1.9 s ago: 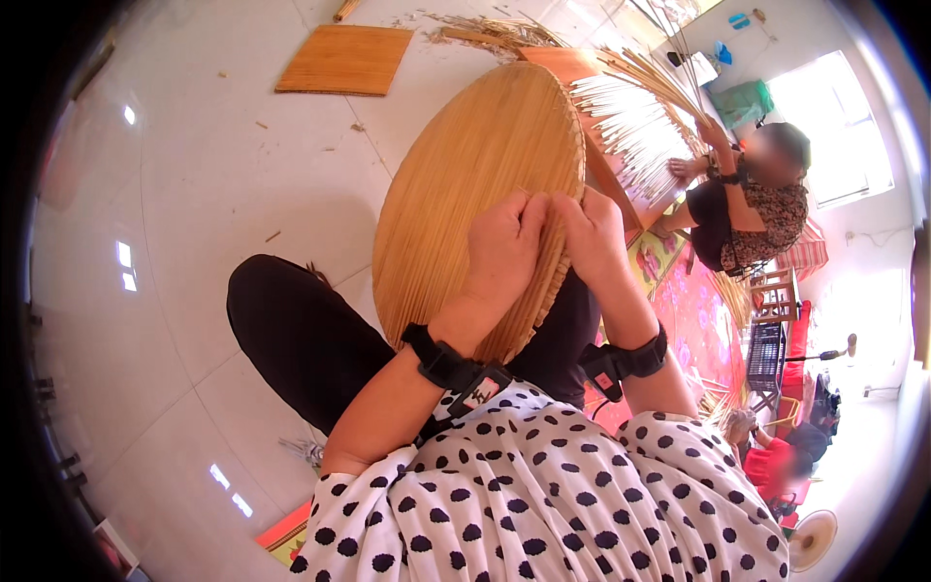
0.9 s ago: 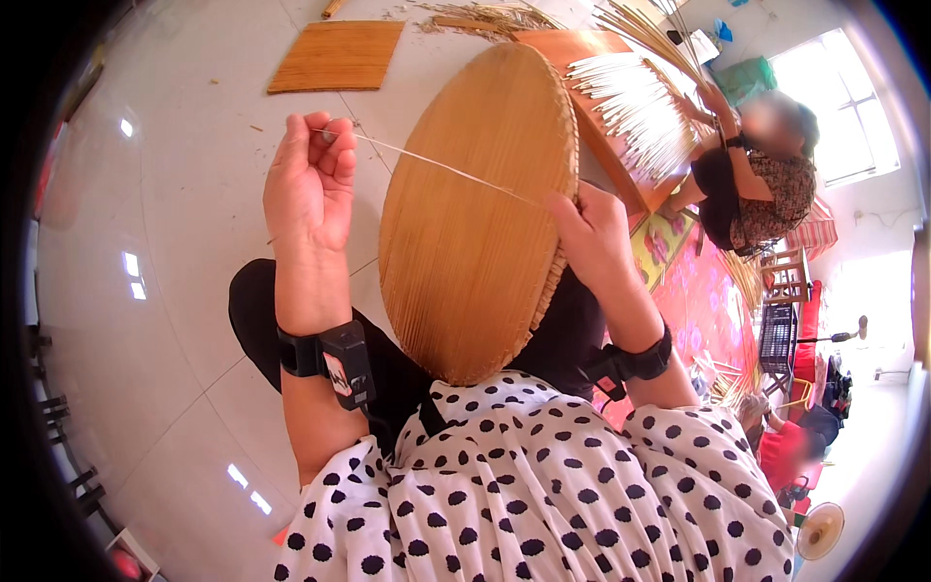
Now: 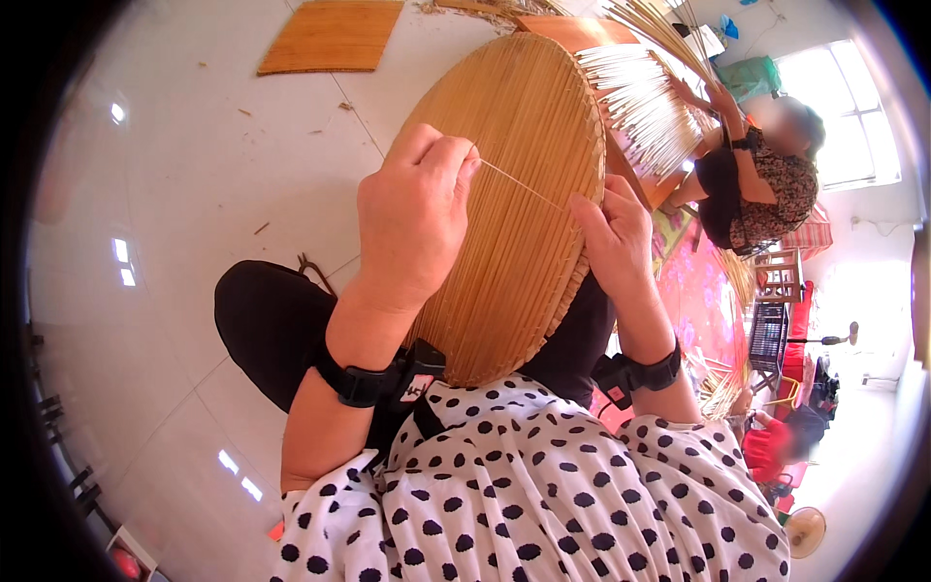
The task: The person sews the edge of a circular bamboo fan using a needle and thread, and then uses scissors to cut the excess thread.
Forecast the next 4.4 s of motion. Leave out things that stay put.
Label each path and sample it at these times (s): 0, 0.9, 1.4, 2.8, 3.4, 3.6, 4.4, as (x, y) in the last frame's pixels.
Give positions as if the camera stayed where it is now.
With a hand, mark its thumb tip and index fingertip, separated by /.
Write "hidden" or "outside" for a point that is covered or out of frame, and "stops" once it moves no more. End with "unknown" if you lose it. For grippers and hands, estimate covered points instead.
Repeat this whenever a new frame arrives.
round woven bamboo fan: (502, 207) (491, 187) (473, 169) (477, 171) stops
needle with white thread: (477, 160) (499, 158) (488, 214) (550, 186) (534, 217) stops
left hand: (464, 156)/(466, 154) (466, 129)/(488, 110) (486, 218)/(480, 222) (524, 201)/(521, 200) (519, 246)/(523, 218) stops
right hand: (574, 198)/(574, 196) (554, 230)/(554, 214) (556, 228)/(559, 214) (553, 239)/(558, 227) (551, 242)/(558, 235) stops

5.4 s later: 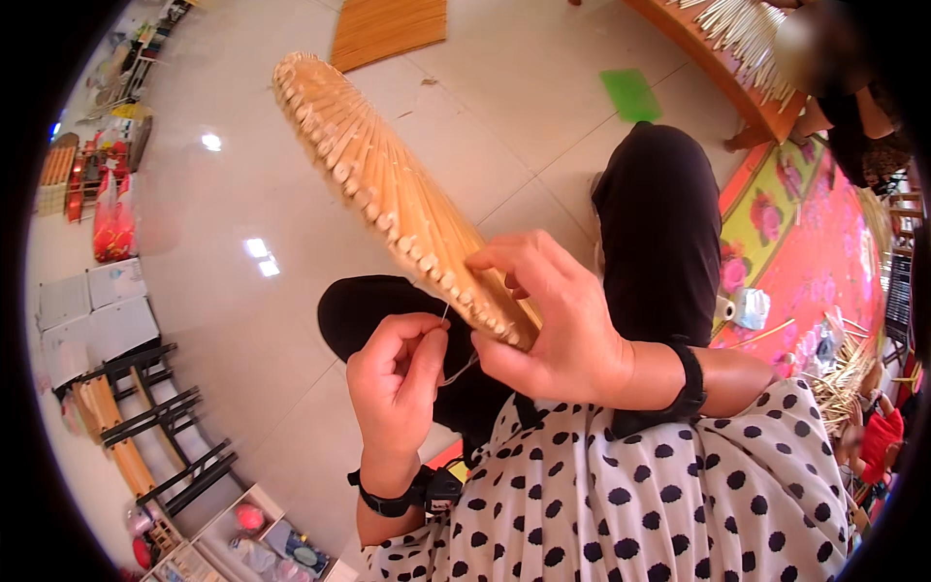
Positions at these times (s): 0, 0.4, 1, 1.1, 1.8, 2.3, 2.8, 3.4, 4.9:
round woven bamboo fan: (404, 204) (379, 250) (365, 254) (365, 253) (362, 256) (361, 255) (365, 249) (364, 251) (350, 246)
needle with white thread: (445, 313) hidden hidden hidden hidden hidden hidden hidden (423, 351)
left hand: (435, 332)/(438, 328) (377, 382)/(375, 377) (362, 400)/(348, 375) (364, 404)/(346, 377) (368, 392)/(360, 381) (362, 387)/(354, 372) (359, 378)/(350, 362) (356, 371)/(347, 350) (411, 341)/(417, 324)
right hand: (492, 333)/(480, 261) (456, 395)/(414, 309) (441, 406)/(388, 302) (440, 406)/(387, 301) (442, 403)/(382, 304) (441, 404)/(379, 302) (436, 399)/(378, 295) (436, 401)/(383, 299) (463, 365)/(434, 281)

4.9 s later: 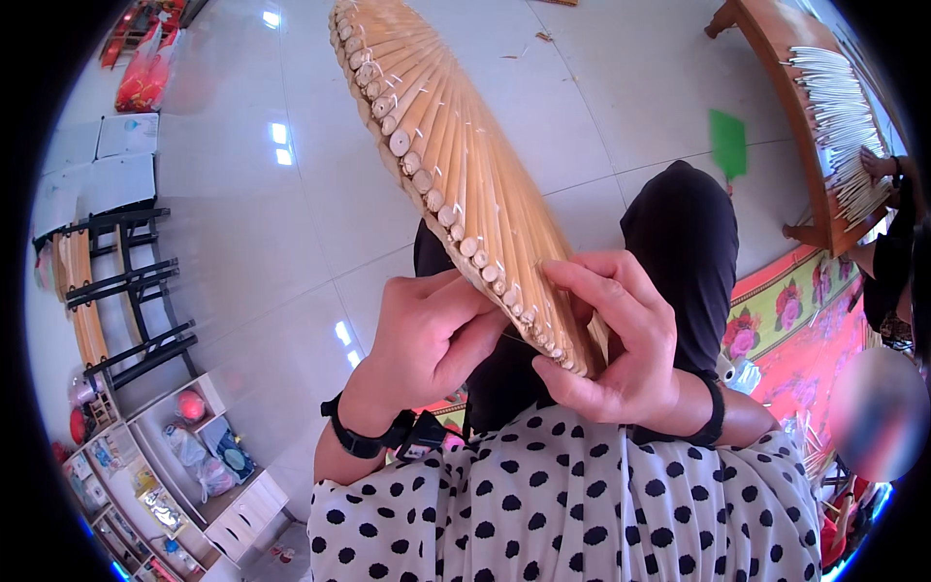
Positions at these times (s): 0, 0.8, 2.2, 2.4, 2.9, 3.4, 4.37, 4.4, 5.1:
round woven bamboo fan: (465, 182) (584, 154) (566, 122) (549, 129) (531, 129) (529, 135) (508, 139) (509, 139) (535, 140)
needle with white thread: (509, 333) (644, 250) (596, 266) (573, 262) (546, 263) (543, 260) (501, 271) (501, 271) (483, 278)
dark metal pliers: hidden (436, 236) (454, 193) (333, 191) (438, 334) (471, 331) (476, 320) (476, 321) (459, 346)
left hand: (495, 316)/(514, 302) (447, 356)/(437, 349) (467, 213)/(470, 222) (381, 218)/(392, 225) (405, 395)/(454, 334) (405, 383)/(448, 352) (392, 381)/(425, 361) (391, 381)/(425, 361) (397, 395)/(424, 377)
right hand: (548, 362)/(556, 265) (681, 302)/(702, 214) (625, 326)/(642, 223) (609, 328)/(617, 226) (590, 320)/(601, 229) (586, 323)/(595, 228) (555, 312)/(590, 246) (555, 311)/(590, 248) (579, 295)/(615, 251)

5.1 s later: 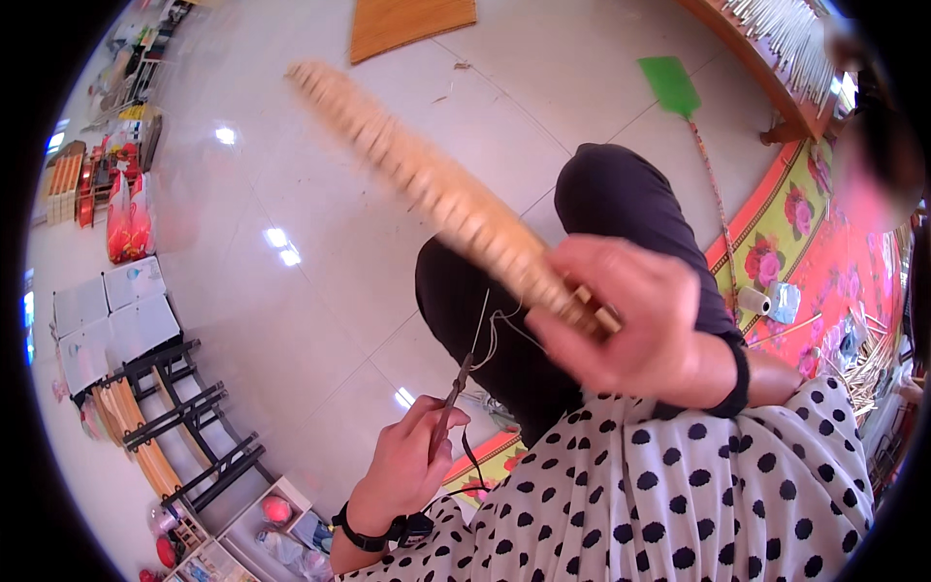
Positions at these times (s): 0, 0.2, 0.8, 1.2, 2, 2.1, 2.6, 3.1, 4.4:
round woven bamboo fan: (448, 199) (512, 173) (480, 190) (491, 184) (495, 181) (490, 181) (487, 175) (518, 167) (517, 156)
needle with white thread: (480, 320) (466, 325) (594, 333) (593, 331) (600, 324) (599, 325) (612, 338) (538, 222) (543, 158)
dark metal pliers: (452, 394) (447, 403) (542, 367) (393, 307) (455, 332) stops
left hand: (440, 445)/(456, 423) (440, 450)/(453, 431) (492, 416)/(523, 385) (415, 331)/(407, 311) (375, 272)/(368, 264) (339, 271)/(342, 254) (605, 346)/(593, 336) (516, 264)/(509, 267) (533, 210)/(542, 218)
right hand: (545, 313)/(557, 264) (591, 266)/(599, 212) (593, 349)/(583, 334) (613, 330)/(602, 315) (624, 327)/(614, 312) (624, 329)/(616, 312) (634, 361)/(622, 339) (610, 269)/(617, 162) (614, 226)/(637, 186)

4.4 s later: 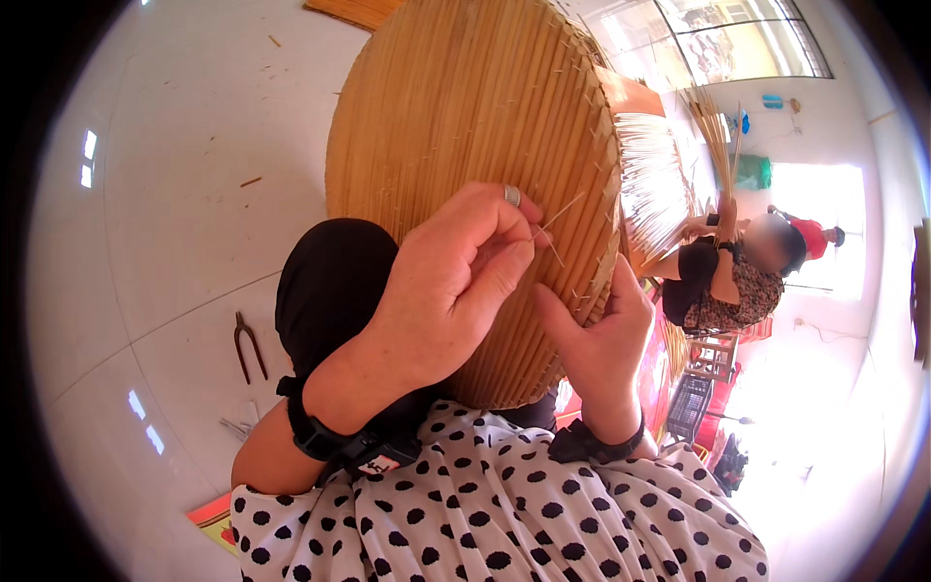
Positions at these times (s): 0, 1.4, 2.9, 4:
round woven bamboo fan: (477, 189) (487, 185) (381, 221) (377, 211)
needle with white thread: (561, 211) (527, 284) hidden hidden
left hand: (521, 245)/(520, 255) (486, 307)/(490, 305) (289, 405)/(287, 386) (276, 439)/(274, 426)
right hand: (540, 286)/(570, 264) (536, 288)/(568, 280) (414, 436)/(417, 305) (431, 453)/(401, 289)

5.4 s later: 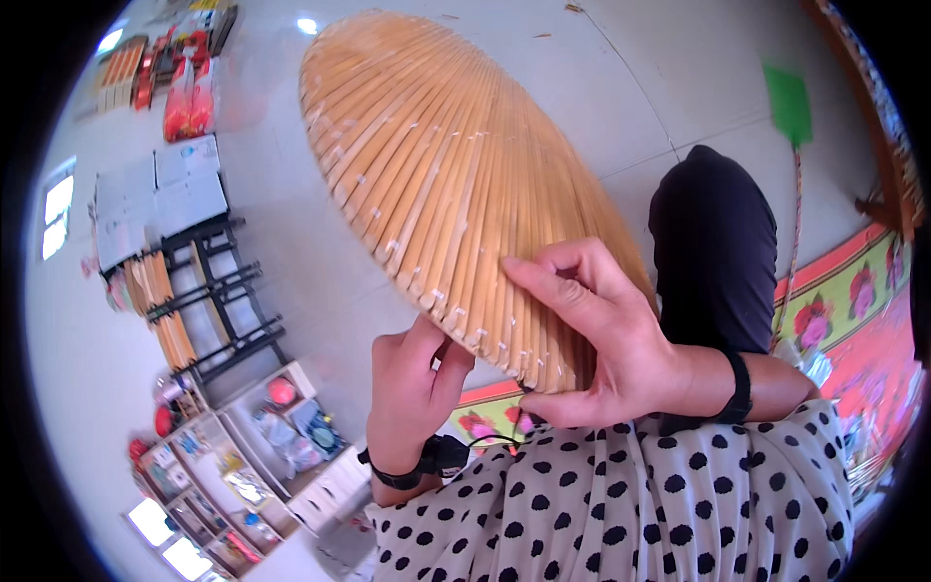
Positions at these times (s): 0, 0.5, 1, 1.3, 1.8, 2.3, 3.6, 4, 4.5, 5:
round woven bamboo fan: (468, 201) (502, 192) (529, 178) (518, 177) (462, 188) (473, 194) (481, 198) (486, 197) (498, 191) (469, 195)
needle with white thread: hidden (525, 285) (553, 279) (540, 288) hidden hidden hidden hidden hidden hidden
left hand: (466, 339)/(466, 321) (496, 312)/(498, 297) (535, 303)/(551, 269) (518, 312)/(535, 277) (482, 320)/(475, 311) (455, 325)/(449, 309) (437, 344)/(439, 343) (442, 340)/(442, 337) (460, 315)/(458, 290) (479, 310)/(467, 279)
right hand: (532, 394)/(517, 264) (575, 383)/(564, 233) (613, 371)/(607, 208) (593, 385)/(584, 224) (539, 400)/(523, 263) (521, 407)/(502, 277) (517, 404)/(500, 268) (522, 400)/(501, 269) (522, 394)/(509, 262) (541, 384)/(521, 258)

